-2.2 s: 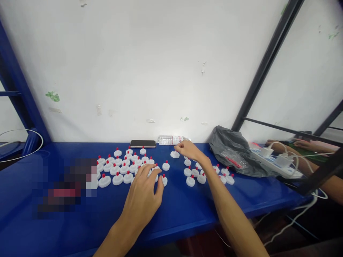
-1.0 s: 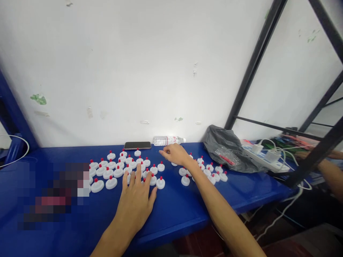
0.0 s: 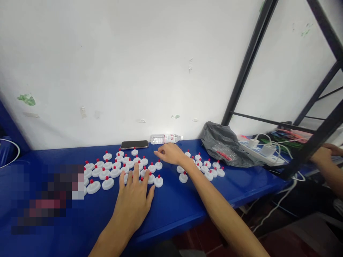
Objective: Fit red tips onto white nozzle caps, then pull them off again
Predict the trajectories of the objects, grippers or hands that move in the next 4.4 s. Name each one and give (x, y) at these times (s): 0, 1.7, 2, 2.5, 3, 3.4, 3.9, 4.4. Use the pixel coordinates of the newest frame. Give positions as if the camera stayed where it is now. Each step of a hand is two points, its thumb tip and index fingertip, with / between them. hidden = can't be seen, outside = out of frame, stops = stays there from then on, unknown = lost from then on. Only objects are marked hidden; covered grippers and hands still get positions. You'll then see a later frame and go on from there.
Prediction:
white nozzle cap with red tip: hidden (144, 187) (144, 187) (144, 187) (144, 187) (152, 192) stops

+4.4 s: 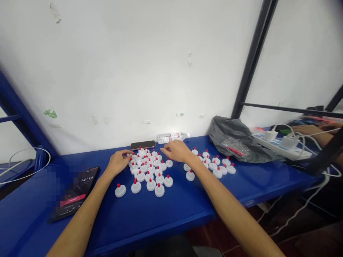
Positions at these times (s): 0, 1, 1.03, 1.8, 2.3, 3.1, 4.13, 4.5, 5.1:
white nozzle cap with red tip: (120, 191) (120, 191) (120, 191) (124, 192) (123, 192) (129, 193) stops
white nozzle cap with red tip: (190, 175) (190, 175) (190, 175) (190, 175) (190, 175) (190, 175) (187, 179) (184, 180) (184, 180)
left hand: (134, 155)/(132, 153) (135, 152)/(137, 149) (138, 152)/(139, 149) (140, 151)/(143, 149) (141, 149)/(139, 146) (141, 147)/(145, 144) stops
right hand: (162, 149)/(169, 156) (161, 147)/(169, 156) (161, 147)/(169, 156) (167, 138)/(172, 148) (227, 132)/(212, 141) (209, 143)/(199, 146) (190, 134)/(180, 139) (213, 132)/(204, 138) (195, 135)/(193, 136)

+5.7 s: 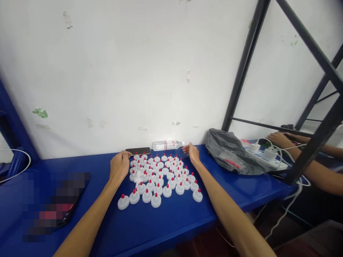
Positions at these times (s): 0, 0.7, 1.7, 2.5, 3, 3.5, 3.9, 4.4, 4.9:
white nozzle cap: hidden hidden hidden (177, 154) (182, 149) (184, 148) (175, 146) (167, 152) (176, 149)
small red tip: hidden hidden hidden (177, 149) (182, 145) (184, 144) hidden hidden hidden
right hand: (183, 145)/(183, 145) (175, 153)/(174, 155) (174, 147)/(171, 153) (176, 149)/(175, 151) (180, 144)/(178, 143) (181, 144)/(181, 144) (173, 146)/(172, 147) (165, 157)/(158, 140) (159, 155)/(154, 146)

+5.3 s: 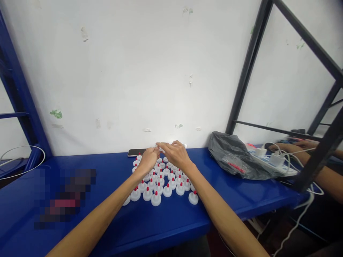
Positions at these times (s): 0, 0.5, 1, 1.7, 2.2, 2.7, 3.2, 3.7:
white nozzle cap: (182, 149) (187, 147) (185, 158) stops
white nozzle cap: hidden hidden hidden (180, 148) (168, 155) (165, 156) (172, 154) (178, 150)
left hand: (165, 153)/(162, 149) (135, 155)/(132, 152) (133, 167)/(131, 164) (141, 150)/(137, 151) (161, 159)/(159, 160) (159, 155)/(159, 155) (149, 155)/(146, 153) unknown
right hand: (162, 150)/(155, 145) (185, 148)/(186, 145) (184, 147)/(186, 149) (179, 146)/(178, 146) (163, 157)/(160, 147) (160, 161)/(157, 151) (168, 153)/(166, 154) (175, 150)/(173, 152)

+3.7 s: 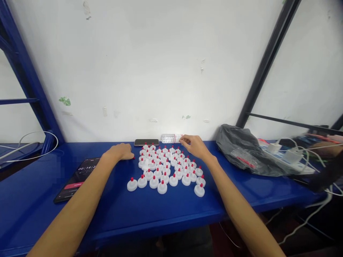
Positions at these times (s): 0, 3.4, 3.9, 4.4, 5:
white nozzle cap: (185, 141) hidden hidden (202, 178) (178, 147)

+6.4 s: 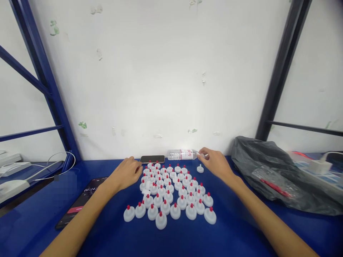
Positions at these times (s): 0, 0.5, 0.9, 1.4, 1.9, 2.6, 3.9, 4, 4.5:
white nozzle cap: (202, 156) (202, 174) stops
white nozzle cap: (210, 216) (210, 216) (210, 216) (211, 213) (185, 179) (175, 177) (198, 156) (199, 159) (212, 184)
small red tip: (211, 209) (211, 209) (211, 209) (212, 206) (185, 172) (170, 177) hidden hidden hidden
left hand: (141, 167)/(136, 176) (136, 179)/(135, 182) (136, 180)/(135, 183) (136, 179)/(136, 182) (145, 163)/(147, 165) (173, 187)/(170, 187) (135, 184)/(136, 186) (135, 185)/(136, 186) (137, 178)/(136, 182)
right hand: (199, 155)/(200, 156) (203, 173)/(202, 172) (204, 180)/(202, 179) (214, 208)/(209, 207) (185, 168)/(185, 172) (173, 187)/(169, 177) (195, 158)/(196, 157) (196, 161)/(197, 160) (212, 186)/(213, 182)

